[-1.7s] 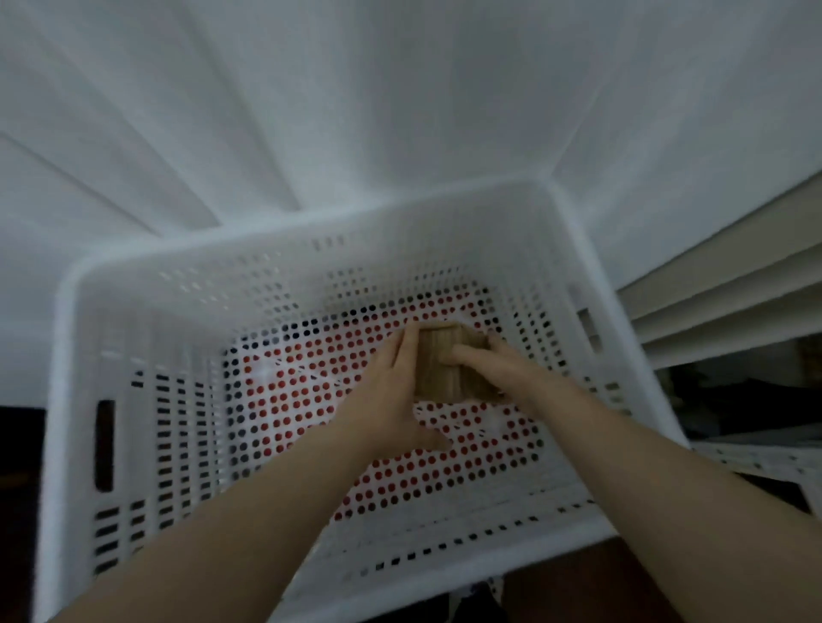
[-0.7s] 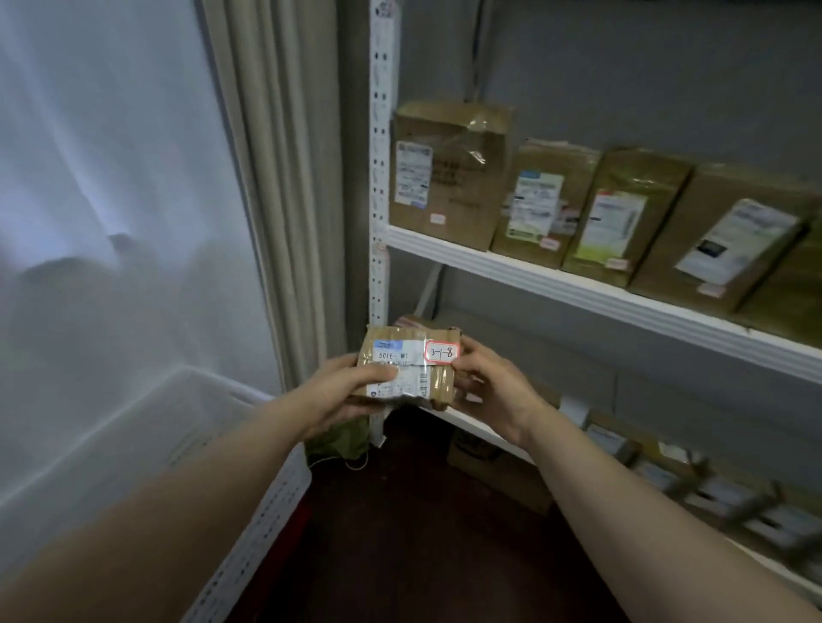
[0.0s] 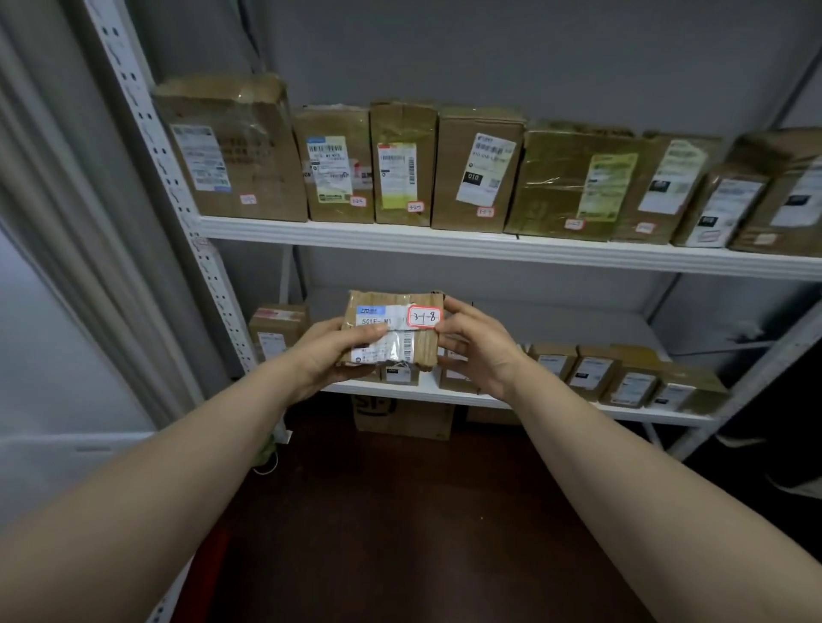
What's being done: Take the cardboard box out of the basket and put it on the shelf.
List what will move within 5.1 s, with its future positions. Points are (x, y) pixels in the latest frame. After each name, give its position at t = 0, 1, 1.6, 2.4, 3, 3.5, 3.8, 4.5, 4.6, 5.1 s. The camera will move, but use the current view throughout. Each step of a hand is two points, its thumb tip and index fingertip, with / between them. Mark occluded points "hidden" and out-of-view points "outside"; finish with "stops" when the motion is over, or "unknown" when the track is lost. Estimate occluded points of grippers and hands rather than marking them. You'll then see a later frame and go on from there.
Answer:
small crumpled box labeled 3-1-8: (393, 330) (349, 83) outside outside outside outside outside outside outside outside
left hand: (387, 331)/(388, 329) (330, 68)/(338, 83) outside outside outside outside outside outside outside outside
right hand: (431, 330)/(424, 299) (382, 72)/(380, 48) outside outside outside outside outside outside outside outside

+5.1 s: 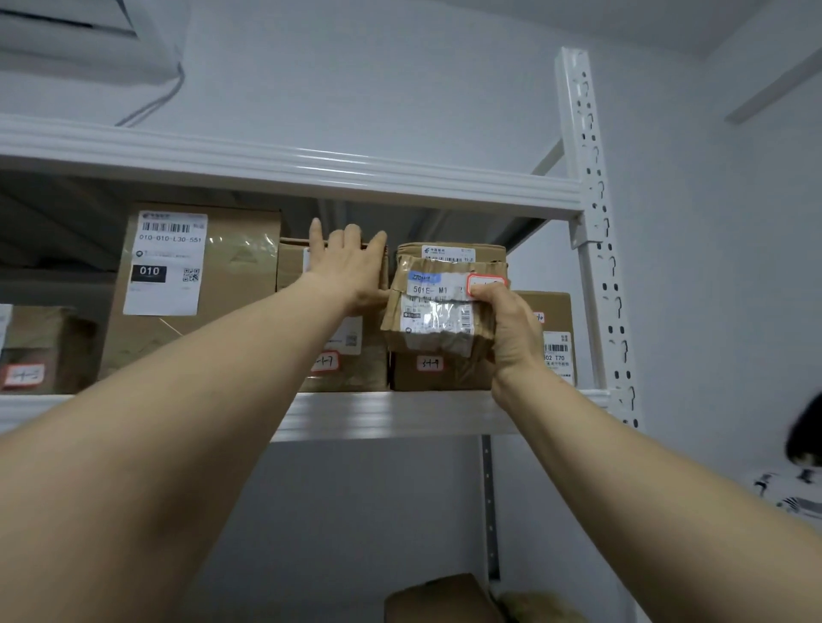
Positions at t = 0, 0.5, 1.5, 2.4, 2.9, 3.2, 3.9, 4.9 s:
small crumpled box labeled 3-1-8: (441, 304) (434, 304) (423, 303) (394, 207) (364, 191) (373, 197) (426, 299) (412, 356)
cardboard box labeled 3-1-7: (337, 319) (318, 317) (295, 316) stops
cardboard box labeled 3-1-9: (447, 315) (447, 315) (447, 315) (447, 315) (458, 312) (469, 309) (581, 321) (566, 369)
large cardboard box labeled 3-1-6: (193, 289) (169, 292) (145, 273) (159, 293) stops
left hand: (406, 291)/(379, 225) (384, 291)/(366, 217) (365, 221)/(363, 187) (381, 201)/(348, 160) (352, 184)/(307, 133) (363, 199)/(315, 120) (418, 294)/(409, 288) (402, 348)/(416, 339)
right hand: (471, 288)/(469, 284) (466, 283)/(460, 280) (447, 286)/(443, 288) (477, 258)/(473, 217) (453, 259)/(449, 221) (478, 276)/(473, 253) (592, 243)/(555, 246) (579, 305)/(543, 296)

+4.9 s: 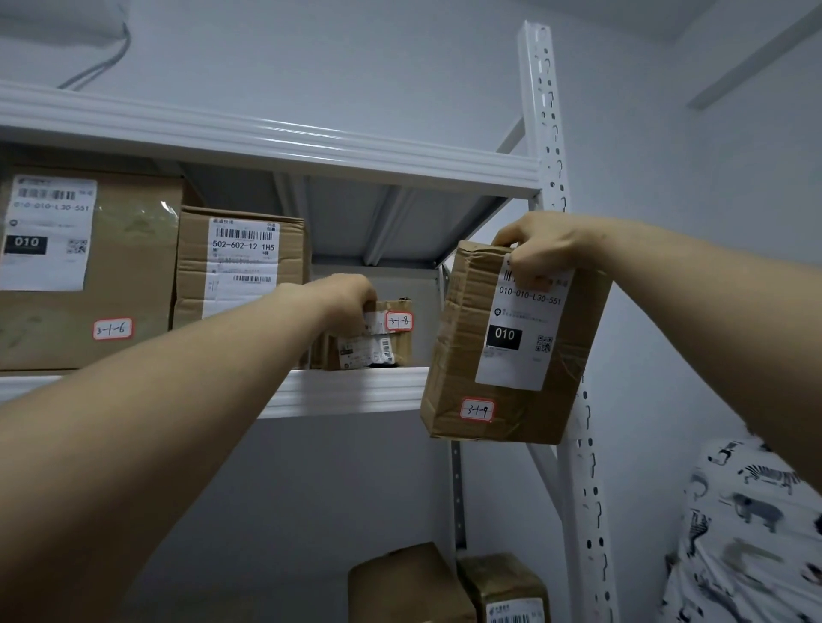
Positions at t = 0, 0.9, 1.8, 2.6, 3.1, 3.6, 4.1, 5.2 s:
cardboard box labeled 3-1-9: (516, 343) (607, 371) (588, 323) (486, 288) (476, 294) (472, 297) (475, 297) hidden
small narrow box labeled 3-3-10: (500, 319) (500, 319) (464, 243) (387, 211) (401, 220) (414, 208) (430, 208) outside
left hand: (358, 325)/(374, 316) (487, 320)/(455, 303) (481, 271)/(444, 252) (388, 243)/(368, 228) (399, 251)/(387, 236) (418, 238)/(394, 229) (437, 236)/(410, 230) outside
right hand: (528, 279)/(496, 272) (631, 310)/(587, 301) (608, 271)/(575, 259) (475, 219)/(458, 222) (467, 218)/(463, 221) (469, 237)/(457, 211) (485, 244)/(464, 215) outside/(606, 570)

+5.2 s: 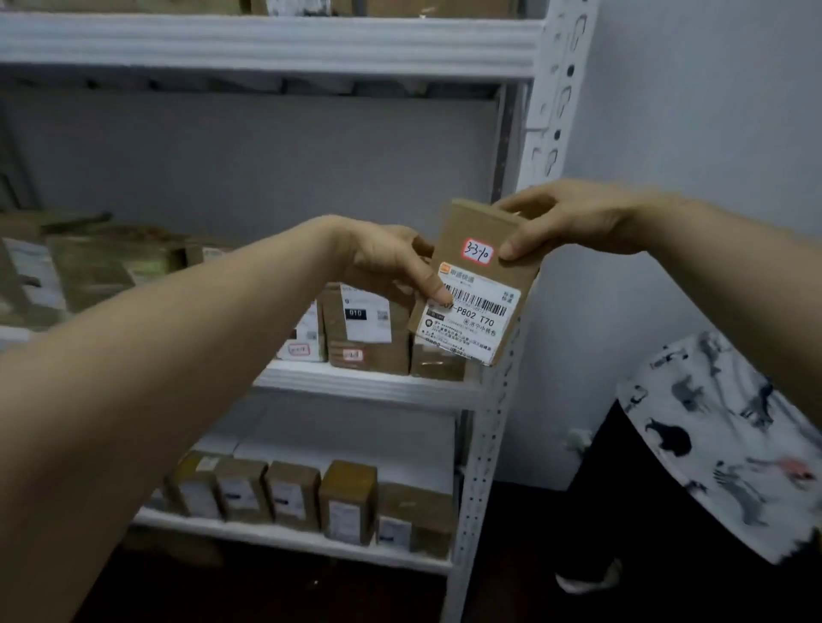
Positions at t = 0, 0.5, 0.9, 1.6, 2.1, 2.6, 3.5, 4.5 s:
small narrow box labeled 3-3-10: (475, 283) (429, 481) (398, 516) (410, 562) (408, 562) (401, 569) (305, 567) (49, 538)
slim brown box with 010 label: (162, 495) (162, 495) (162, 495) (162, 495) (162, 495) (162, 495) (162, 495) (144, 479)
left hand: (442, 309)/(457, 287) (380, 509)/(374, 465) (356, 529)/(374, 506) (348, 551)/(359, 522) (353, 519)/(358, 472) (365, 511)/(362, 468) (305, 560)/(296, 519) (55, 544)/(23, 520)
right hand: (497, 266)/(481, 229) (436, 483)/(431, 419) (415, 508)/(419, 488) (412, 574)/(419, 517) (405, 561)/(416, 525) (395, 570)/(411, 534) (317, 568)/(314, 533) (121, 476)/(140, 437)

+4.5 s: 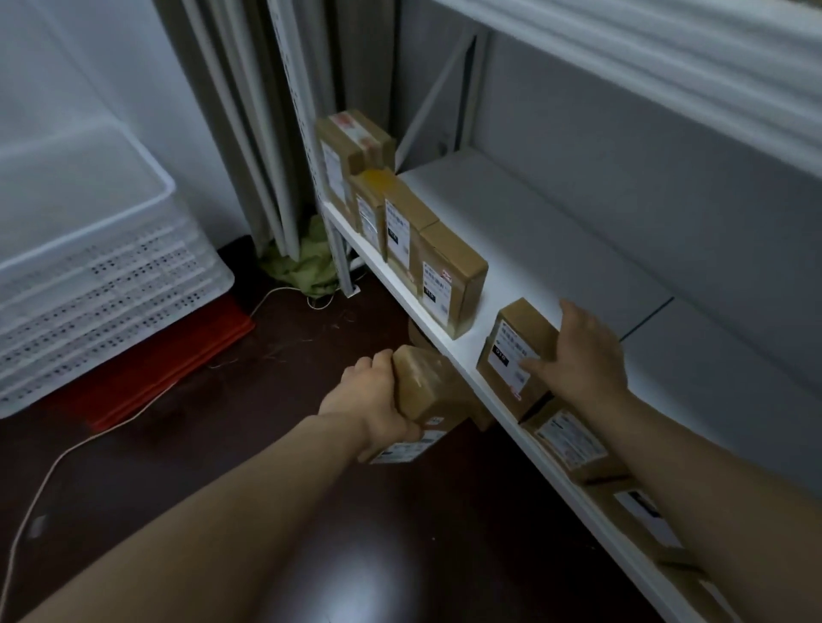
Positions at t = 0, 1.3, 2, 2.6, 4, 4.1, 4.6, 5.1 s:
small narrow box labeled 3-3-10: (419, 405) (405, 371) (404, 367) (409, 366) (452, 399) (448, 399) (451, 401) (495, 430)
slim brown box with 010 label: (520, 358) (490, 328) (484, 321) (481, 319) (494, 319) stops
yellow-taped box with 202 sticker: (574, 439) (574, 439) (574, 439) (574, 439) (556, 411) (549, 401) (542, 383) (552, 381)
brown box with 010 label: (642, 516) (642, 516) (642, 516) (642, 516) (642, 516) (642, 516) (642, 516) (665, 508)
left hand: (427, 430)/(395, 346) (406, 392)/(387, 325) (404, 390)/(385, 325) (411, 388)/(391, 325) (452, 423)/(435, 354) (448, 423)/(432, 355) (451, 426)/(435, 358) (496, 458)/(478, 378)
right hand: (518, 359)/(561, 303) (482, 316)/(502, 291) (477, 310)/(498, 286) (481, 320)/(506, 281) (547, 411)/(584, 343) (537, 404)/(578, 332) (521, 380)/(568, 306) (634, 508)/(674, 415)

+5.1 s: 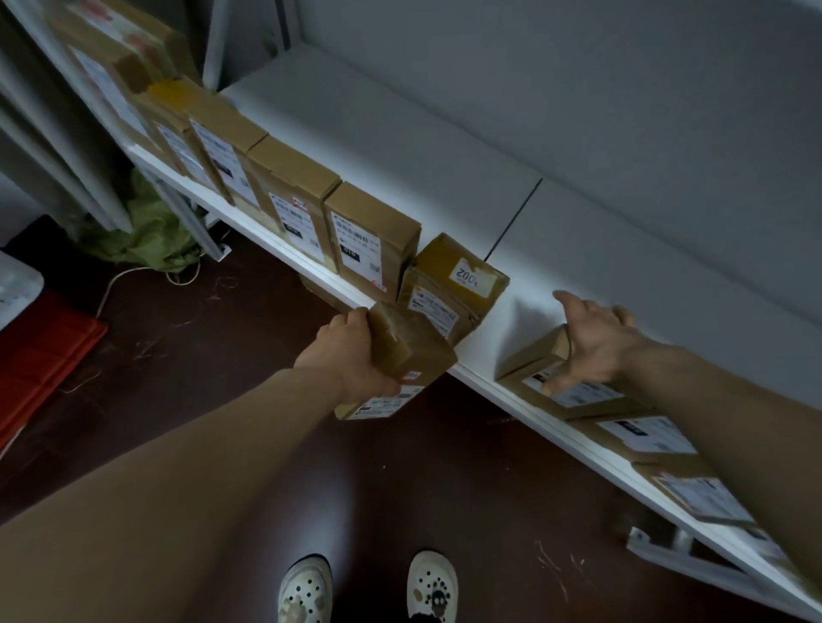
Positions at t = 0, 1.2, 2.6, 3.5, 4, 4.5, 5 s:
small narrow box labeled 3-3-10: (398, 362) (405, 381) (485, 447) (600, 525) (592, 532) (595, 535) (663, 580)
brown box with 010 label: (563, 378) (515, 343) stops
brown box with 010 label: (638, 433) (638, 433) (587, 387) (614, 402) stops
box with yellow-taped top: (700, 491) (700, 491) (700, 491) (746, 474) (702, 450) (686, 445) (701, 453)
wide clear-taped cardboard box: (771, 550) (771, 550) (771, 550) (771, 550) (771, 550) (771, 550) outside
left hand: (404, 391)/(368, 313) (408, 412)/(377, 332) (488, 484)/(451, 395) (603, 570)/(564, 466) (595, 578)/(559, 471) (595, 580)/(564, 472) outside/(629, 516)
right hand: (538, 389)/(557, 292) (536, 295)/(567, 248) (588, 403)/(603, 325) (767, 510)/(813, 405) (720, 494)/(752, 397) (688, 480)/(732, 380) outside

